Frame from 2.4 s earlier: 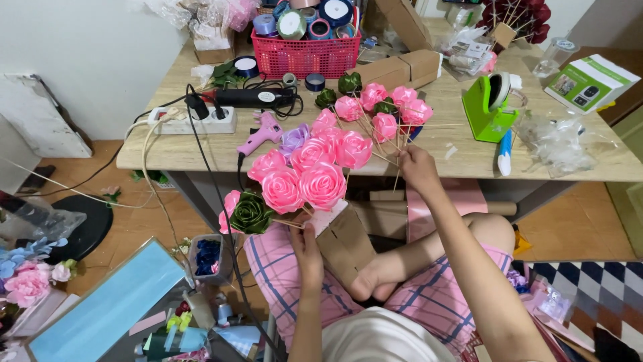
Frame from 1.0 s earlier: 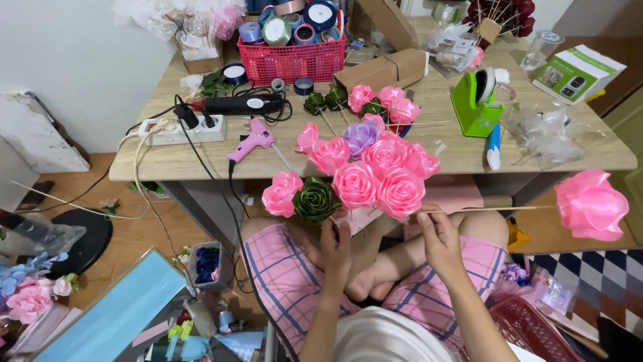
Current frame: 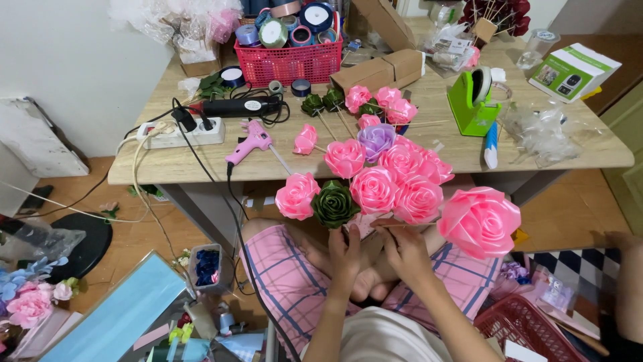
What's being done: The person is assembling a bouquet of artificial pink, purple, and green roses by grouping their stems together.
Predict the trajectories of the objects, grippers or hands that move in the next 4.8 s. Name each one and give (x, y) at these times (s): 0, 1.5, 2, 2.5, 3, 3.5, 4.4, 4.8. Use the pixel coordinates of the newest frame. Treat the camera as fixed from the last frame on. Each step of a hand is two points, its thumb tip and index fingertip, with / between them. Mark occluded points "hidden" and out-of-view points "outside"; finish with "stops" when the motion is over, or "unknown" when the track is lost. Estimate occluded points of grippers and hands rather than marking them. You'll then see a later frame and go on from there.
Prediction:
pink ribbon rose on a stick: (479, 221) (433, 192) (444, 206) (446, 212) (454, 216) (446, 224) (438, 209) (447, 228)
left hand: (352, 226)/(347, 210) (353, 225)/(345, 207) (353, 232)/(348, 218) (359, 230)/(360, 251) (364, 230)/(364, 249) (360, 234)/(362, 241) (342, 231)/(344, 234) (354, 234)/(352, 223)
right hand: (378, 225)/(373, 225) (369, 223)/(369, 227) (375, 227)/(375, 231) (387, 232)/(379, 231) (392, 235)/(385, 233) (393, 237)/(382, 237) (367, 234)/(371, 235) (382, 235)/(380, 248)

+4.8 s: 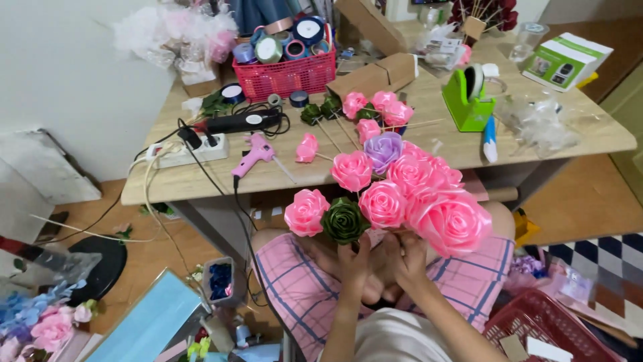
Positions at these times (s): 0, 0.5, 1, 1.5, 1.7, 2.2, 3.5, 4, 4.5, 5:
bouquet of pink, purple and green roses: (372, 194) (360, 183) (364, 183) (368, 185) (367, 184) (367, 184) (308, 184) (323, 182) stops
pink ribbon rose on a stick: (451, 222) (402, 212) (398, 238) (401, 225) (398, 233) (387, 226) (317, 211) (335, 218) (328, 222) (331, 223)
pink ribbon rose on a stick: (354, 105) (354, 105) (354, 105) (354, 105) (354, 105) (354, 105) (354, 105) (354, 105) (349, 101) (380, 64)
left hand: (362, 235)/(359, 224) (359, 229)/(361, 228) (363, 229)/(367, 226) (360, 235)/(364, 233) (362, 230)/(365, 225) (360, 228)/(363, 230) (327, 229)/(305, 212) (341, 226)/(316, 214) (337, 237)/(316, 223) (336, 237)/(319, 222)
right hand: (389, 233)/(388, 246) (379, 231)/(377, 229) (379, 233)/(378, 241) (379, 235)/(384, 243) (376, 236)/(381, 240) (375, 238)/(378, 238) (406, 194)/(398, 190) (386, 123)/(385, 100) (387, 140)/(394, 136) (404, 143)/(400, 143)

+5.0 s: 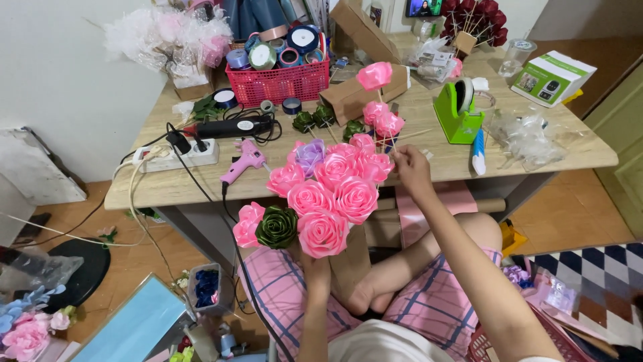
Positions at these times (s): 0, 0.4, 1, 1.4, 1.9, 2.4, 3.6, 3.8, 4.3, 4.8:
bouquet of pink, purple and green roses: (316, 196) (326, 194) (342, 188) (356, 191) (353, 187) (350, 184) (345, 180) (347, 182) (361, 192) (360, 194)
pink ribbon rose on a stick: (323, 232) (337, 232) (361, 219) (378, 224) (373, 217) (370, 212) hidden hidden (386, 221) (384, 226)
pink ribbon rose on a stick: (374, 75) (427, 180) (496, 283) (427, 268) (386, 255) (360, 248) (371, 226) (373, 232) (385, 258) (367, 259)
left hand: (327, 247)/(310, 231) (330, 241)/(318, 226) (340, 232)/(331, 220) (353, 233)/(341, 215) (354, 233)/(339, 215) (349, 235)/(334, 217) (346, 228)/(338, 214) (346, 233)/(332, 215) (354, 241)/(348, 233) (352, 232)/(349, 223)
right hand: (397, 154)/(393, 154) (417, 205)/(414, 201) (391, 251)/(385, 248) (377, 252)/(372, 245) (379, 253)/(382, 251) (356, 252)/(368, 253) (347, 248)/(360, 249) (350, 249)/(363, 250) (357, 261)/(371, 261) (357, 267)/(371, 267)

